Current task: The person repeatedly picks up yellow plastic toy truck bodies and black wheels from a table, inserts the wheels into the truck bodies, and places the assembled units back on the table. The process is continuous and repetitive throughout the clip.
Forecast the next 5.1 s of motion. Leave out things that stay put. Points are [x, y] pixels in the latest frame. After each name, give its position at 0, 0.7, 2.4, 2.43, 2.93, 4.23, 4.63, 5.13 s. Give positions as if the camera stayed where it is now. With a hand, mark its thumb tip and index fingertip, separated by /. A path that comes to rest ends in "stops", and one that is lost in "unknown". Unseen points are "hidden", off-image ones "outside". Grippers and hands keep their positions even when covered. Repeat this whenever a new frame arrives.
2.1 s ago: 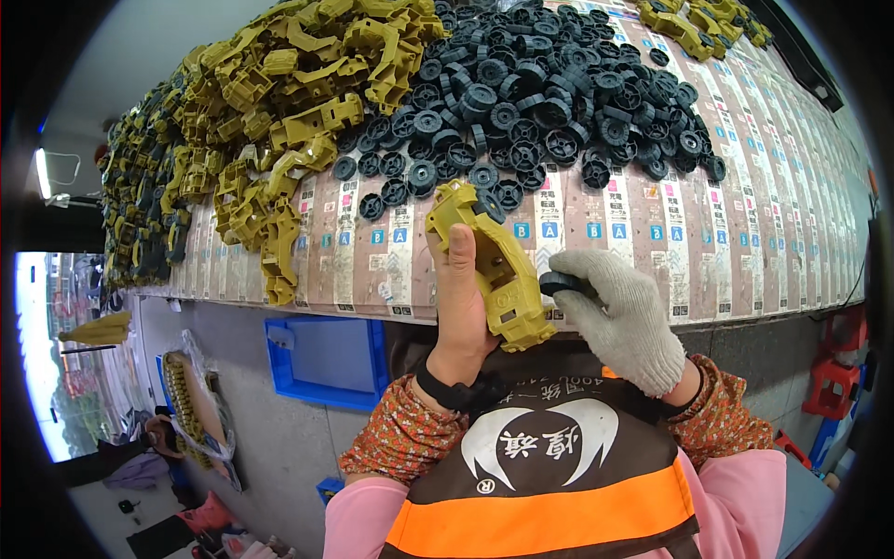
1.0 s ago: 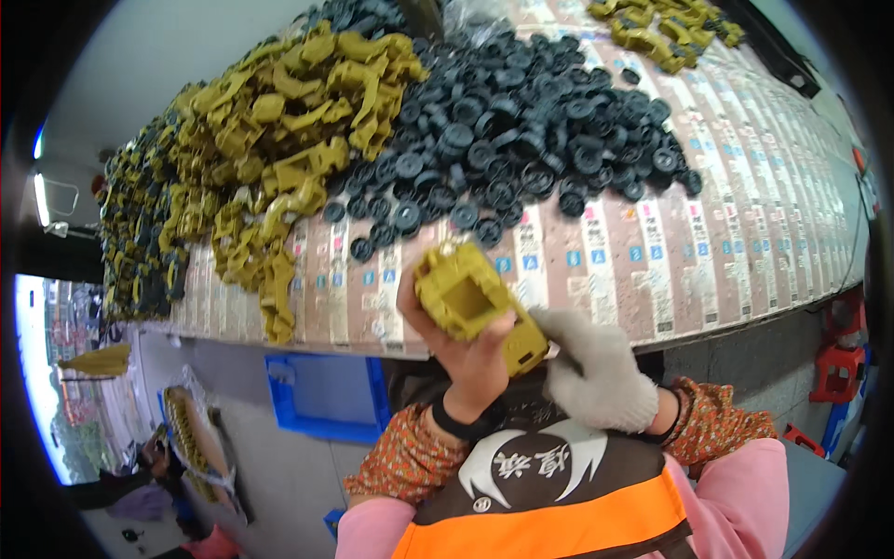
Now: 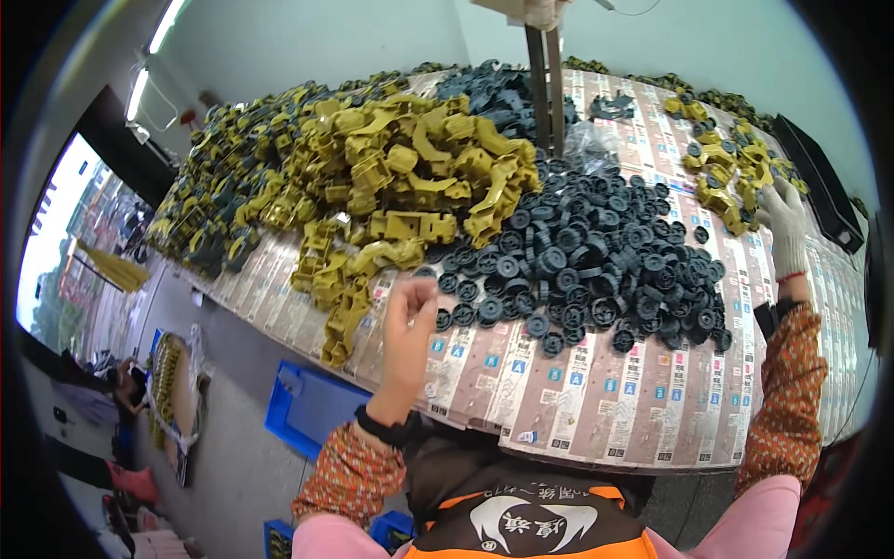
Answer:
yellow toy truck body: [493, 203] [515, 181] [533, 418] [535, 419] [546, 428] [520, 393] [523, 390] [542, 396]
black plastic wheel: hidden hidden [598, 389] [593, 390] [580, 394] [531, 349] [529, 347] hidden
black plastic wheel: hidden hidden hidden hidden hidden [585, 388] [561, 425] hidden
left hand: [439, 301]/[437, 280] [509, 210]/[506, 177] [537, 392]/[544, 378] [539, 395]/[546, 382] [562, 419]/[548, 379] [524, 369]/[519, 354] [532, 375]/[510, 346] [558, 395]/[531, 351]
right hand: [769, 187]/[769, 181] [701, 359]/[702, 334] [606, 403]/[604, 372] [600, 404]/[597, 372] [590, 407]/[584, 380] [592, 393]/[597, 380] [567, 442]/[568, 412] [574, 450]/[568, 426]

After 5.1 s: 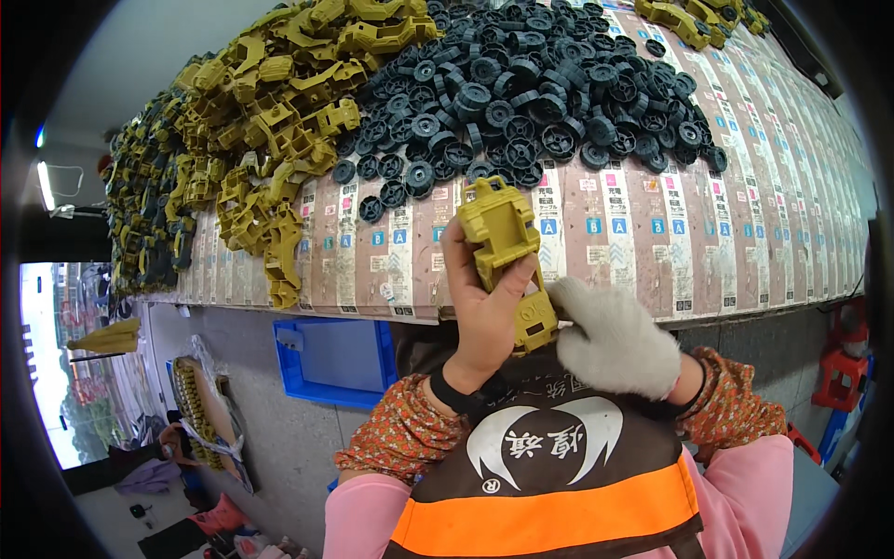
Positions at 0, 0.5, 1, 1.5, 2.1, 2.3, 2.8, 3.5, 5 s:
yellow toy truck body: [508, 263] [553, 261] [491, 256] [549, 269] [568, 278] [577, 278] [565, 277] [525, 267] [478, 248]
black plastic wheel: hidden hidden [716, 159] [636, 232] [604, 234] [612, 241] [582, 224] [540, 203] hidden
left hand: [528, 256]/[479, 211] [475, 257]/[497, 204] [480, 229]/[489, 204] [547, 245]/[546, 222] [585, 288]/[535, 198] [585, 298]/[548, 204] [584, 279]/[538, 202] [535, 243]/[520, 217] [488, 235]/[452, 204]
right hand: [570, 321]/[555, 293] [609, 265]/[602, 226] [729, 154]/[735, 139] [642, 249]/[627, 209] [611, 253]/[604, 213] [618, 276]/[615, 230] [654, 179]/[655, 167] [646, 172]/[647, 164] [556, 313]/[550, 265]

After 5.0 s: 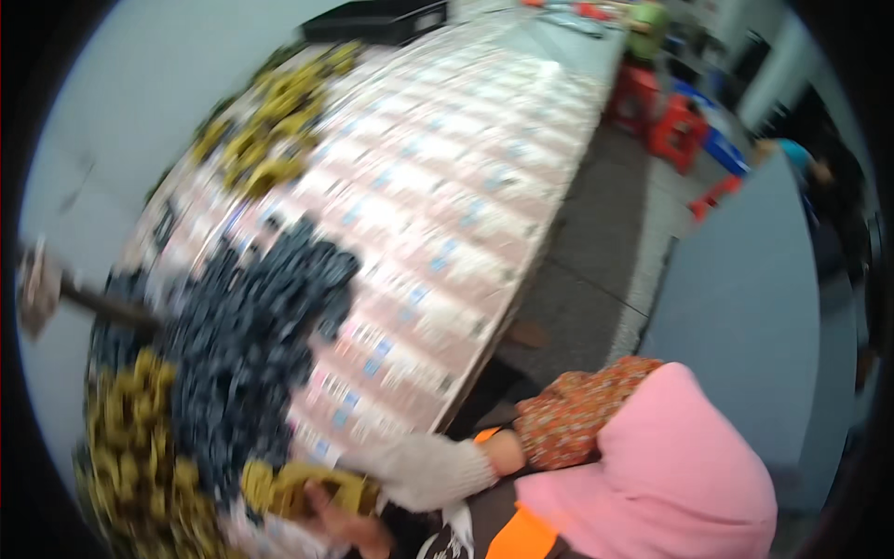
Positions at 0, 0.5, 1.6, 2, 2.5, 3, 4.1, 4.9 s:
yellow toy truck body: [307, 492] hidden [407, 321] [383, 367] [349, 392] [300, 292] [246, 121] hidden
left hand: [298, 486]/[273, 478] [315, 395]/[277, 377] [338, 362]/[301, 318] [339, 371]/[301, 330] [299, 397]/[264, 363] [245, 432]/[216, 414] [268, 525]/[243, 518] [276, 522]/[240, 519]
right hand: [383, 483]/[349, 463] [384, 423]/[362, 366] [442, 382]/[433, 341] [432, 405]/[416, 360] [397, 422]/[388, 392] [338, 326]/[348, 287] [256, 132]/[266, 103] [293, 212]/[291, 199]

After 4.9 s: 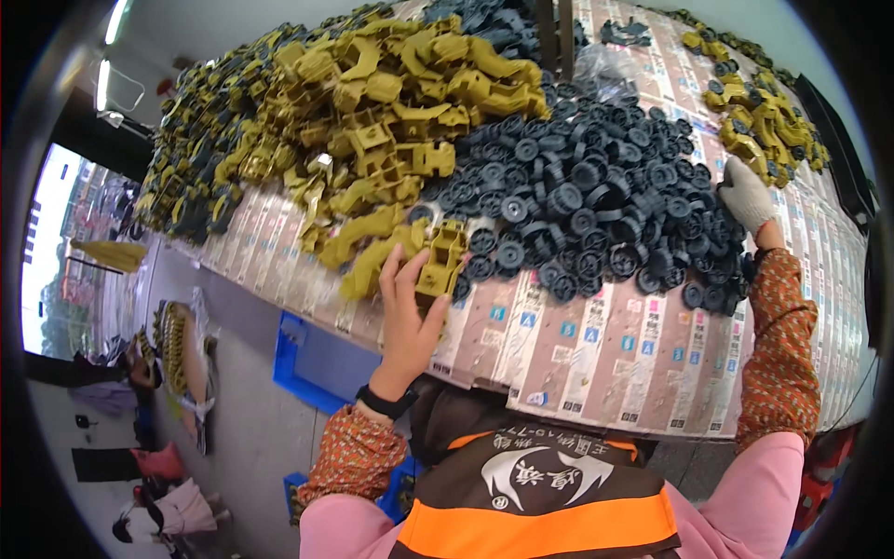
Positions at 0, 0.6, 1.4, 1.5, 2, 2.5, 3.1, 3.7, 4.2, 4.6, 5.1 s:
yellow toy truck body: [441, 260] [431, 276] [524, 379] [531, 383] [538, 378] [559, 385] [526, 359] [531, 351] [529, 346] [528, 345] [550, 354]
black plastic wheel: hidden [626, 334] [583, 330] [577, 335] [573, 344] [595, 363] [549, 319] [545, 301] [540, 296] [539, 298] hidden
black plastic wheel: hidden hidden hidden hidden hidden hidden [642, 300] [572, 380] [572, 385] [568, 383] hidden
left hand: [444, 296]/[421, 254] [435, 282]/[425, 244] [530, 353]/[537, 330] [538, 359]/[541, 330] [554, 373]/[537, 326] [573, 393]/[562, 336] [535, 334]/[532, 311] [527, 321]/[532, 306] [535, 326]/[521, 295] [536, 326]/[514, 292] [574, 373]/[541, 311]
right hand: [723, 182]/[730, 174] [633, 342]/[631, 324] [583, 345]/[588, 316] [579, 349]/[585, 319] [578, 364]/[583, 331] [598, 379]/[595, 356] [649, 304]/[652, 291] [582, 394]/[569, 366] [584, 396]/[569, 371] [575, 401]/[573, 368] [576, 420]/[569, 381]

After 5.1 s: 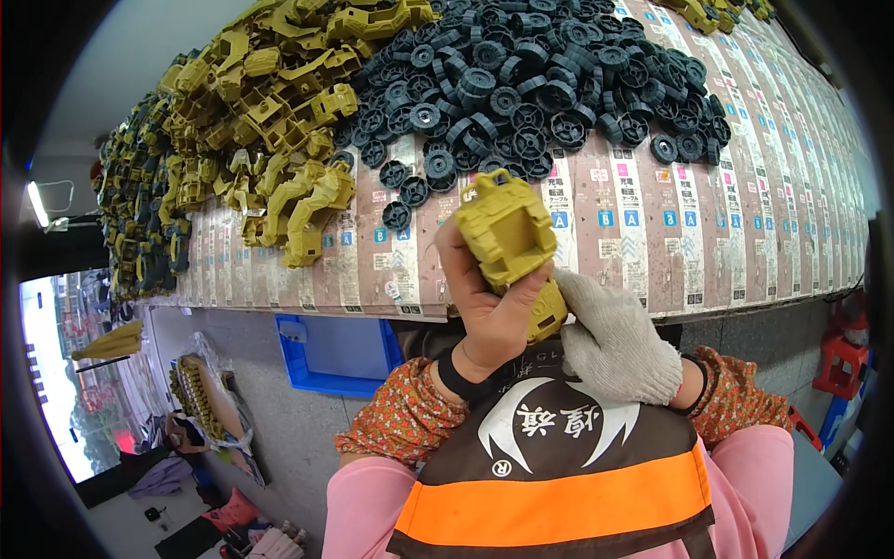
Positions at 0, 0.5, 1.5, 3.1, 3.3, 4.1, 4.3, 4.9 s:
yellow toy truck body: [514, 254] [560, 299] [540, 279] [498, 265] [496, 256] [515, 250] [542, 181] hidden
black plastic wheel: hidden hidden [642, 180] [496, 196] [486, 186] hidden hidden hidden
black plastic wheel: hidden hidden hidden [595, 187] [557, 263] hidden hidden hidden
left hand: [548, 268]/[482, 206] [534, 282]/[537, 211] [539, 236]/[528, 196] [494, 220]/[459, 179] [483, 215]/[444, 175] [540, 241]/[448, 183] [540, 194]/[450, 134] [437, 221]/[430, 195]
right hand: [573, 324]/[551, 281] [607, 281]/[598, 241] [645, 195]/[642, 169] [598, 188]/[602, 168] [567, 275]/[563, 242] [566, 320]/[561, 267] [565, 270]/[584, 201] unknown

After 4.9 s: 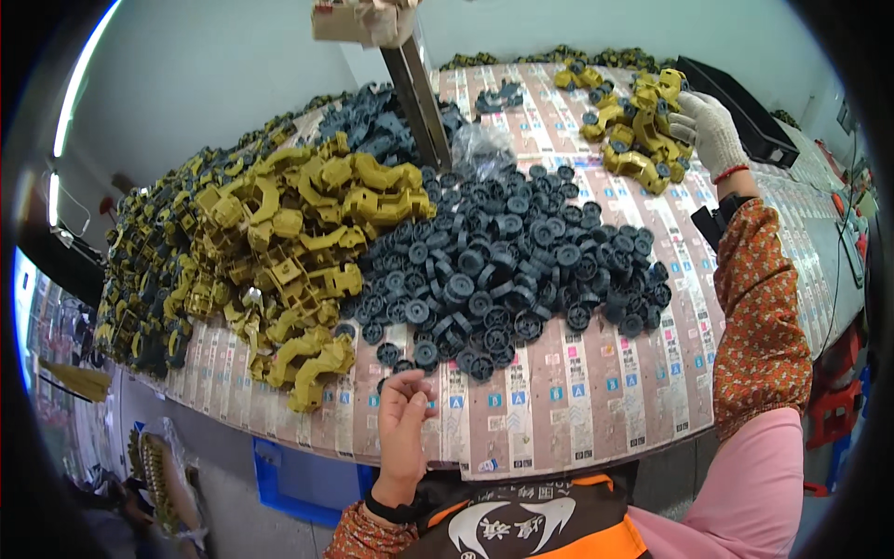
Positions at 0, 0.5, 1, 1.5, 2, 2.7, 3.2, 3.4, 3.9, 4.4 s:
yellow toy truck body: hidden hidden hidden [391, 195] [391, 244] [389, 371] [392, 358] [346, 364] [441, 448] [465, 457]
yellow toy truck body: hidden hidden hidden [411, 186] [402, 231] [431, 346] stops
black plastic wheel: hidden hidden [599, 243] [615, 398] [619, 387] [559, 404] [528, 409] [524, 412] [479, 394] [487, 406]
left hand: [422, 395]/[417, 374] [399, 363]/[397, 342] [407, 245]/[402, 224] [402, 217]/[429, 178] [388, 267]/[412, 253] [354, 378]/[339, 351] [390, 348]/[373, 330] [340, 352]/[338, 326] [428, 437]/[447, 415] [473, 450]/[468, 420]
right hand: [682, 90]/[676, 92] [582, 234]/[593, 225] [604, 251]/[612, 243] [618, 409]/[622, 396] [628, 398]/[627, 388] [572, 414]/[567, 400] [536, 417]/[533, 402] [537, 420]/[532, 405] [487, 405]/[482, 377] [495, 423]/[492, 391]

